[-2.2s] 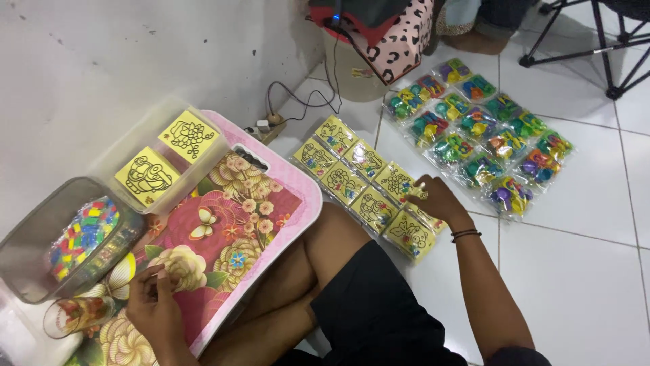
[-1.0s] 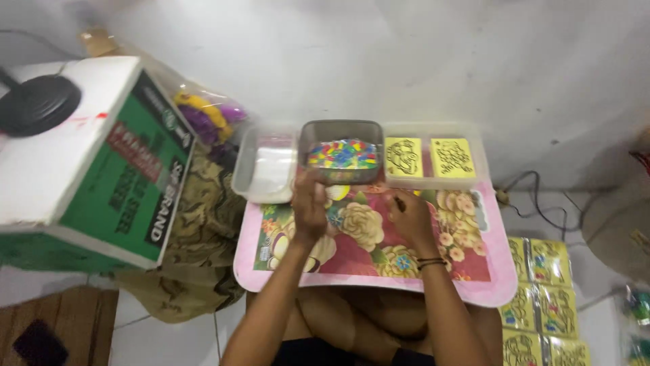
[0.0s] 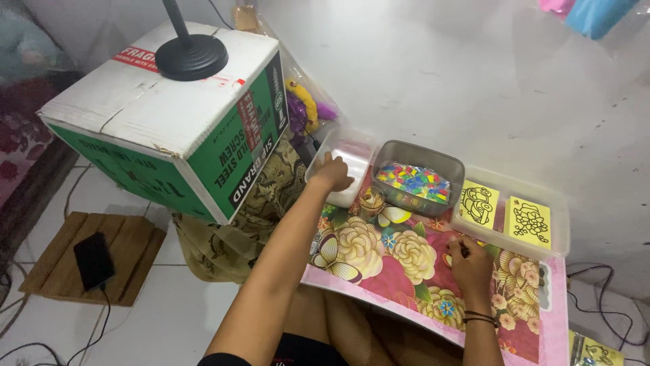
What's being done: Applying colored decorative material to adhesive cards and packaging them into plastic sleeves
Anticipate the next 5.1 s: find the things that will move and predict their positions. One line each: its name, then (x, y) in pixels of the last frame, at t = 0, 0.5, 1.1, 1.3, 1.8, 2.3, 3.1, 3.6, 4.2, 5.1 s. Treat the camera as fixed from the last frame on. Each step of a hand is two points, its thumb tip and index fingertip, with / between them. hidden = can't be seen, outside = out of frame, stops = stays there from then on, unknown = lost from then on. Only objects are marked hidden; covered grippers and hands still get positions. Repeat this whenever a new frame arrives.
clear plastic sleeve: (347, 169) (354, 158) (445, 176) (459, 228) (447, 245) (465, 242) (460, 242) (468, 240) (465, 240) (458, 243)
left hand: (352, 180)/(342, 171) (340, 151)/(352, 148) (413, 173)/(424, 179) (432, 219)/(443, 222) (427, 239)/(436, 237) (435, 244)/(438, 220) (435, 238)/(429, 238) (431, 241)/(424, 243) (438, 235)/(433, 240) (429, 227)/(432, 235)
right hand: (452, 242)/(447, 247) (450, 240)/(446, 249) (481, 238)/(467, 241) (500, 242)/(471, 223) (463, 240)/(462, 239) (489, 242)/(485, 243) (487, 244)/(482, 249) (495, 242)/(479, 247) (493, 246)/(473, 263) (520, 254)/(497, 253)

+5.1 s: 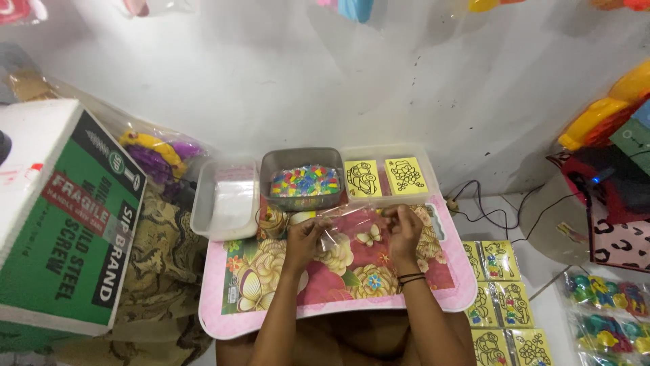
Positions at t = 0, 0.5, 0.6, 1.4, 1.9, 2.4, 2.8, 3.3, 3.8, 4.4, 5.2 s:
yellow card with car drawing: (363, 178) (363, 178) (362, 174) (382, 162) (395, 207) (397, 205) (395, 204) (389, 207) (376, 217) (371, 217) (364, 219)
left hand: (326, 219)/(332, 224) (315, 214)/(327, 220) (314, 213)/(327, 220) (314, 218)/(326, 225) (319, 215)/(328, 220) (322, 220)/(327, 228) (323, 220)/(327, 228) (325, 219)/(329, 223) (333, 225)/(333, 222) stops
right hand: (402, 206)/(387, 213) (364, 177)/(381, 184) (364, 190)/(378, 187) (394, 174)/(409, 163) (389, 217)/(423, 192) (396, 211)/(428, 207) (398, 212)/(429, 198) (393, 215)/(418, 196) (383, 216)/(400, 198) (389, 213)/(397, 203) (377, 217)/(386, 204)

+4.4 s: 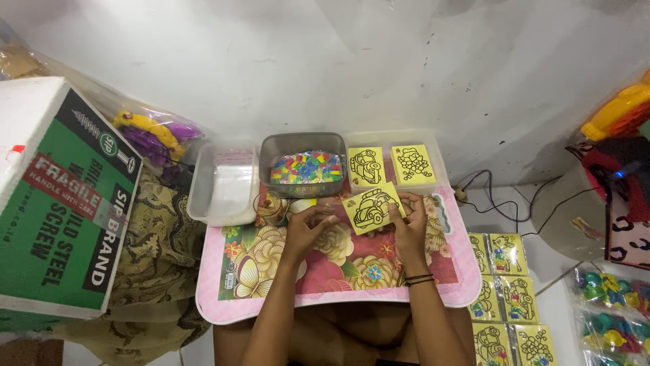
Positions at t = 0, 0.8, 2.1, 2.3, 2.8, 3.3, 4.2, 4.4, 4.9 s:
clear plastic sleeve: (337, 216) (346, 216) (353, 212) (354, 211) (354, 210) (356, 211) (353, 211) (352, 209) (347, 212)
yellow card with car drawing: (374, 207) (367, 209) (353, 211) (353, 209) (352, 210) (352, 211) (345, 211) (343, 209) (338, 212)
left hand: (338, 219)/(337, 210) (336, 217)/(338, 212) (337, 218)/(337, 217) (336, 215)/(335, 216) (336, 214)/(335, 213) (336, 214)/(333, 214) (335, 212)/(325, 197) stops
right hand: (393, 204)/(402, 194) (380, 208)/(390, 194) (374, 210)/(381, 201) (374, 211)/(380, 202) (375, 209)/(379, 204) (375, 209)/(380, 205) (377, 207)/(374, 202) (377, 208)/(373, 202) (370, 213)/(367, 211)

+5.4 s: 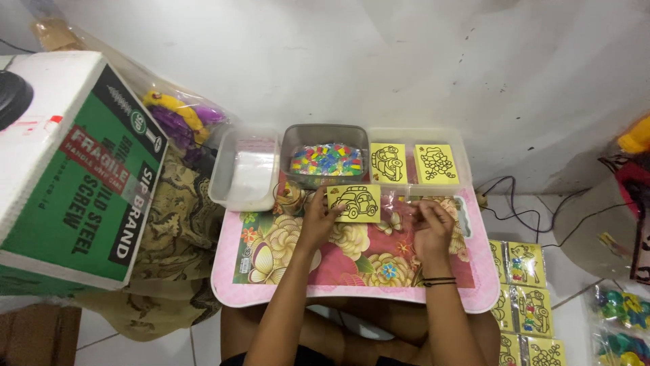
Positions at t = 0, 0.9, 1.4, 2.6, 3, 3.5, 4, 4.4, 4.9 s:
clear plastic sleeve: (366, 203) (358, 203) (347, 206) (363, 205) (364, 202) (365, 203) (366, 203) (367, 208) (373, 221)
yellow card with car drawing: (353, 203) (355, 202) (347, 204) (350, 206) (352, 204) (353, 205) (354, 205) (355, 208) (363, 221)
small packet of multicolored decorative material: hidden hidden (300, 163) (419, 196) (411, 196) (399, 202) (394, 200) (368, 204) (368, 214)
left hand: (345, 204)/(339, 186) (346, 201)/(340, 186) (344, 202)/(341, 188) (344, 204)/(339, 190) (345, 203)/(339, 188) (345, 204)/(340, 190) (346, 204)/(342, 190) (348, 208)/(342, 192) (360, 225)/(356, 206)
right hand: (423, 204)/(419, 202) (314, 158)/(310, 160) (299, 167)/(290, 161) (432, 187)/(430, 184) (415, 197)/(426, 186) (409, 197)/(416, 198) (408, 200)/(413, 191) (388, 205)/(404, 191) (378, 217)/(385, 217)

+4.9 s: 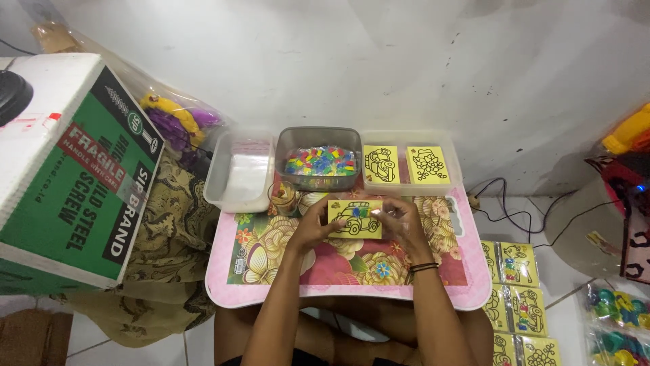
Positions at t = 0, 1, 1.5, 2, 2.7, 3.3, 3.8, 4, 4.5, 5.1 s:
left hand: (351, 222)/(347, 204) (350, 220)/(344, 220) (348, 216)/(343, 223) (352, 218)/(347, 224) (350, 216)/(352, 218) stops

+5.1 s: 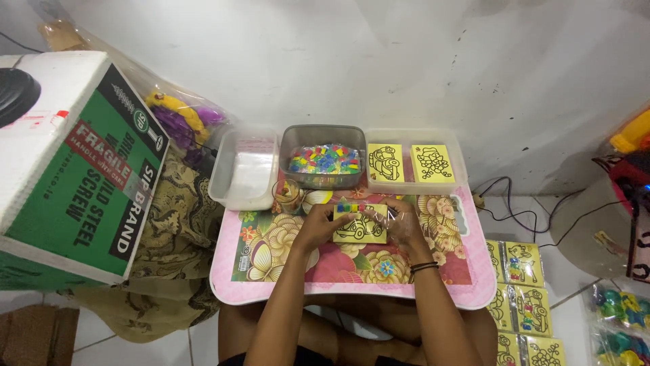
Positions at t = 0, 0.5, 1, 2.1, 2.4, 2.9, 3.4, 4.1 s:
clear plastic sleeve: (370, 223) (365, 216) (353, 219) (379, 211) (383, 210) (346, 228) (363, 212) (366, 212)
yellow card with car drawing: (360, 223) (355, 217) (351, 220) (372, 210) (375, 211) (345, 228) (352, 214) (353, 214)
small packet of multicolored decorative material: (351, 207) (345, 202) (341, 203) hidden hidden hidden (341, 200) (340, 201)
thin wooden stick: hidden hidden hidden hidden hidden (284, 194) (415, 180) (420, 214)
left hand: (354, 218)/(355, 215) (348, 211)/(351, 209) (347, 214)/(344, 215) (339, 218)/(338, 214) (340, 218)/(341, 206) (344, 213)/(341, 200) (345, 209)/(343, 208) (345, 208)/(347, 202)
right hand: (361, 211)/(371, 215) (426, 192)/(410, 200) (356, 185)/(353, 177) (293, 199)/(291, 187) (287, 202)/(286, 202) (290, 197)/(284, 197) (422, 162)/(423, 162) (413, 214)/(417, 214)

